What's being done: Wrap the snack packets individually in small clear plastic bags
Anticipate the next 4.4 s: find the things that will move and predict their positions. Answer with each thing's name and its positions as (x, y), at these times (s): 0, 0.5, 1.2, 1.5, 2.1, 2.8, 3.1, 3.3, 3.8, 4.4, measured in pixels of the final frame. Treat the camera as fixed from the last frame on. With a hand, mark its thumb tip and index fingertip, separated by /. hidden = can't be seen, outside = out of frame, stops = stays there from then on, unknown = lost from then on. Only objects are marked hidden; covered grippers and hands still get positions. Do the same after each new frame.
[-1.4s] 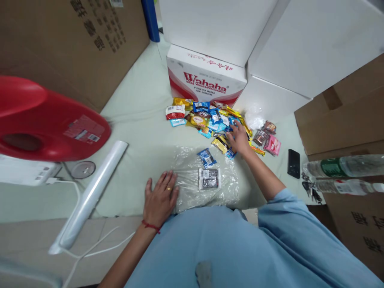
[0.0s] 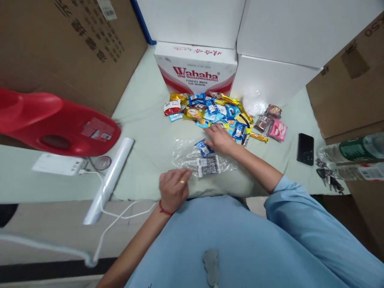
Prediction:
dark snack packet with white edges: (208, 166) (209, 165) (209, 165) (205, 165) (207, 167) (213, 165) (211, 165) (203, 161) (202, 161) (278, 149)
small clear plastic bag: (201, 160) (198, 158) (199, 160) (205, 164) (209, 166) (216, 165) (215, 165) (203, 161) (202, 161) (278, 149)
left hand: (183, 178)/(191, 170) (198, 177)/(206, 169) (199, 178)/(207, 169) (196, 179)/(206, 174) (190, 162)/(187, 157) (209, 174)/(215, 165) (210, 173)/(214, 167) (206, 176)/(210, 176) (183, 176)/(188, 176) (184, 174)/(188, 173)
right hand: (206, 142)/(205, 131) (205, 158)/(203, 159) (199, 145)/(200, 146) (206, 174)/(203, 174) (209, 181)/(201, 178) (224, 168)/(220, 163) (225, 163)/(225, 164) (208, 162)/(207, 165) (203, 168)/(201, 162) (287, 145)/(283, 145)

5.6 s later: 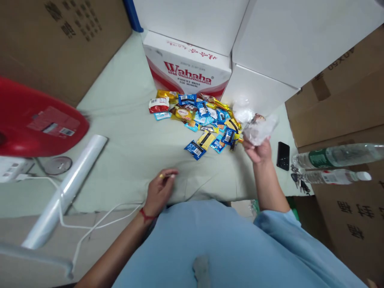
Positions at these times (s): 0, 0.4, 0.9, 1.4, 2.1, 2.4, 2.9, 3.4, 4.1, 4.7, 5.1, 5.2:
small clear plastic bag: (260, 130) (205, 172) (198, 171) (192, 173) (185, 177) (196, 172) (201, 165) (188, 169) (185, 175) (198, 177) (193, 171) (192, 171)
left hand: (175, 174)/(178, 173) (192, 155)/(195, 159) (191, 164)/(188, 165) (182, 160)/(180, 169) (167, 157)/(177, 167) (180, 163)/(177, 167) (184, 162)/(182, 167) (157, 162)/(159, 165) (160, 161)/(159, 163) (180, 164)/(184, 157) (173, 169)/(170, 155) (170, 170)/(167, 156)
right hand: (252, 131)/(250, 133) (206, 161)/(209, 162) (212, 159)/(214, 160) (200, 167)/(201, 158) (193, 166)/(190, 167) (219, 164)/(218, 167) (221, 161)/(223, 148) (221, 174)/(216, 177) (211, 190)/(199, 183) (210, 198)/(200, 190) (223, 182)/(218, 176) (223, 174)/(217, 171)

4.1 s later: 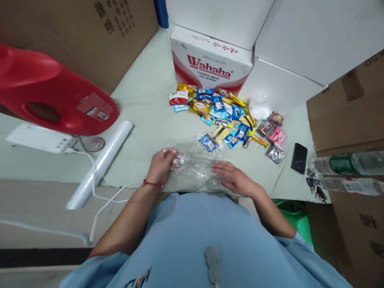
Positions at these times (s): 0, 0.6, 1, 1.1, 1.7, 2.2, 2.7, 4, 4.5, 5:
small clear plastic bag: (198, 164) (210, 168) (205, 162) (204, 162) (202, 161) (203, 164) (203, 164) (204, 166) (205, 159) (206, 158)
yellow snack packet: (201, 106) (201, 106) (201, 106) (201, 106) (201, 106) (202, 102) (201, 160) (205, 161) stops
left hand: (177, 148)/(175, 151) (194, 153)/(199, 147) (187, 158)/(185, 145) (184, 158)/(182, 145) (179, 161)/(178, 148) (179, 161)/(178, 147) (179, 161)/(178, 148) (176, 168)/(192, 157) (178, 163)/(181, 165) (171, 155)/(174, 157)
right hand: (221, 181)/(212, 173) (220, 188)/(211, 180) (233, 176)/(228, 170) (234, 168)/(228, 164) (230, 161)/(224, 160) (207, 109)/(204, 99) (208, 158)/(211, 150) (224, 187)/(217, 186) (231, 168)/(228, 166) (235, 157)/(235, 149)

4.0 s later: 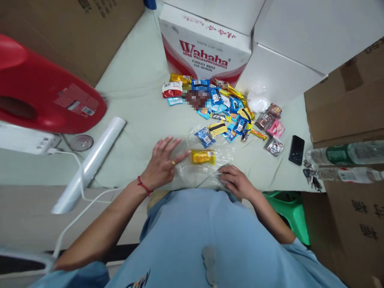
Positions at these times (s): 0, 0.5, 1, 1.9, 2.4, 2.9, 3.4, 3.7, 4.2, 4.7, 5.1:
small clear plastic bag: (203, 162) (203, 155) (204, 153) (200, 153) (200, 153) (199, 153) (190, 150) (196, 151) (194, 154) (187, 160) (204, 158)
left hand: (173, 166)/(189, 153) (175, 160)/(179, 162) (168, 152)/(170, 154) (188, 160)/(182, 160) (181, 161)/(175, 158) (180, 162)/(177, 159) (190, 166)/(196, 159) (193, 164)/(201, 159) (195, 164)/(199, 159) (163, 155)/(162, 149) (200, 163)/(203, 159)
right hand: (224, 182)/(217, 181) (231, 164)/(227, 161) (234, 152)/(234, 144) (206, 162)/(198, 158) (207, 162)/(199, 158) (206, 160)/(196, 155) (204, 159)/(194, 155) (199, 137)/(196, 128) (195, 145)/(194, 147) (203, 168)/(194, 166) (204, 169)/(197, 170)

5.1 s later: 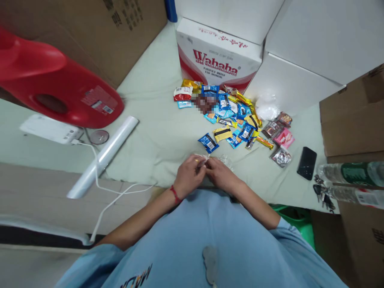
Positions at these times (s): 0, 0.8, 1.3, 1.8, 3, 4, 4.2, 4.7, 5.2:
small clear plastic bag: (206, 162) (201, 159) (194, 159) (264, 154) stops
yellow snack packet: (205, 162) (201, 160) (194, 160) (264, 154) stops
crumpled clear plastic bag: hidden hidden hidden hidden (269, 106) (207, 145) (211, 147) (229, 153) (230, 156)
white paper cup: hidden hidden hidden hidden (154, 40) (154, 40) (154, 40) (154, 40) (142, 52)
wad of clear plastic bags: hidden hidden hidden hidden (153, 33) (153, 33) (153, 33) (153, 33) (141, 48)
left hand: (201, 166)/(205, 162) (203, 171)/(208, 168) (179, 177)/(186, 177) (184, 173)/(191, 173) (183, 170)/(189, 163) (208, 146)/(206, 150) (207, 141)/(208, 151) (162, 73)/(162, 67) (154, 66)/(151, 61)
right hand: (205, 173)/(197, 172) (209, 157)/(207, 160) (194, 167)/(194, 156) (274, 147)/(271, 143) (279, 95)/(279, 100) (214, 154)/(218, 148) (213, 154)/(211, 146) (233, 160)/(232, 152) (233, 161)/(231, 152)

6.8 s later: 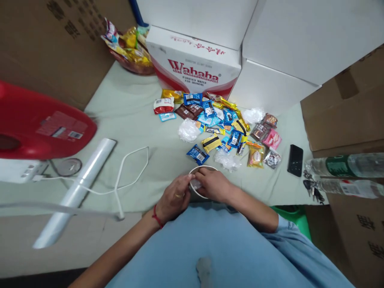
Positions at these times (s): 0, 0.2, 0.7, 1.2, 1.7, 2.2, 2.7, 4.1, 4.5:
white paper cup: (203, 182) (202, 179) (213, 184) (232, 183) (275, 177) hidden hidden hidden hidden
wad of clear plastic bags: (197, 183) (211, 183) (251, 112) (255, 109) stops
red plastic bowl of snacks: (133, 53) (133, 53) (133, 53) (133, 53) (133, 53) (133, 53) (133, 53) (156, 111) (198, 113)
left hand: (186, 188)/(192, 175) (188, 188)/(198, 173) (194, 193)/(201, 193) (217, 193)/(222, 197) (220, 189)/(229, 183) (182, 184)/(184, 177) (155, 126)/(154, 120) (167, 138)/(169, 136) (177, 117)/(173, 118)
right hand: (195, 187)/(192, 179) (212, 188)/(208, 176) (253, 107)/(260, 107) (248, 192)/(241, 180) (285, 188)/(279, 190) (311, 114)/(308, 115) (249, 182)/(246, 179) (246, 184)/(243, 181) (246, 184)/(243, 180)

